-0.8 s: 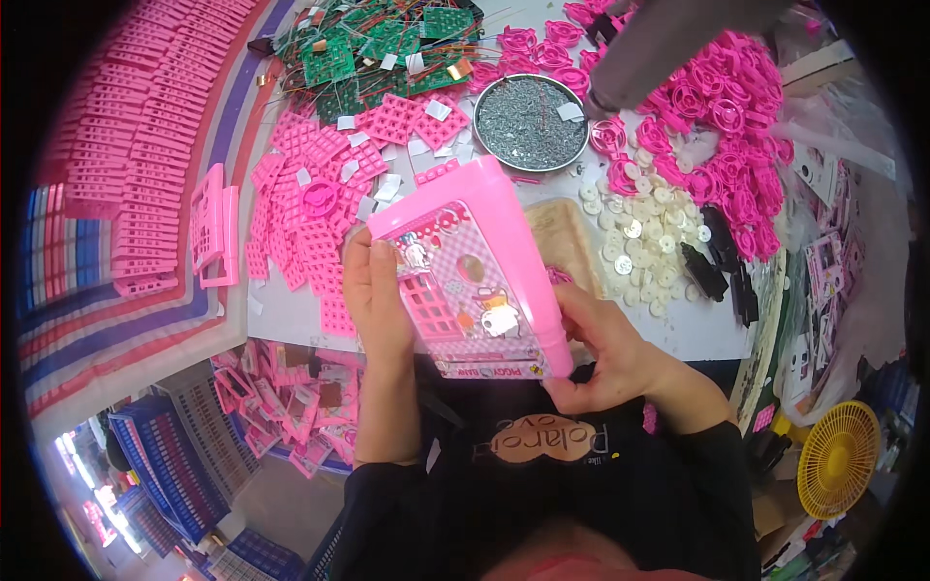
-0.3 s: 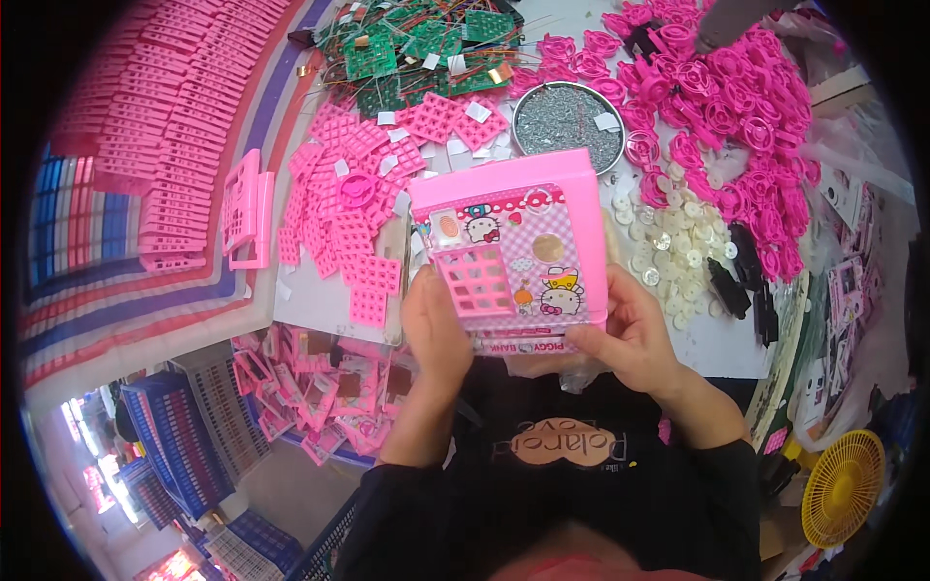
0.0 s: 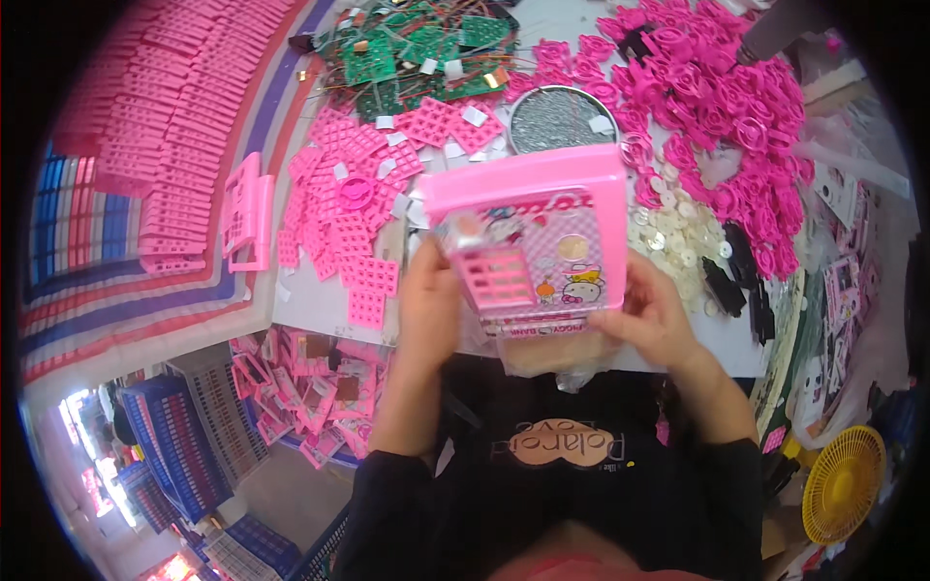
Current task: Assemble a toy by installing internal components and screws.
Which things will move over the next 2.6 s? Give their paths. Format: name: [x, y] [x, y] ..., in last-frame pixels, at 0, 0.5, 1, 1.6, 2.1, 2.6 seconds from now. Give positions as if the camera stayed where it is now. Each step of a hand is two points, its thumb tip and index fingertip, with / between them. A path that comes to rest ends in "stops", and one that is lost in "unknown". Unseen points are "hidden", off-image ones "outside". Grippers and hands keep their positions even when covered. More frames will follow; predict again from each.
pink toy piggy bank front panel: [527, 244] [565, 297] [551, 288] stops
left hand: [403, 250]/[432, 237] [500, 346]/[522, 331] [549, 347]/[566, 307] [540, 339]/[565, 311] [544, 340]/[566, 309] [562, 154]/[557, 145]
right hand: [592, 316]/[583, 265] [605, 328]/[595, 254] [616, 279]/[608, 221] [645, 263]/[648, 254] [588, 296]/[587, 282] [592, 294]/[598, 268]

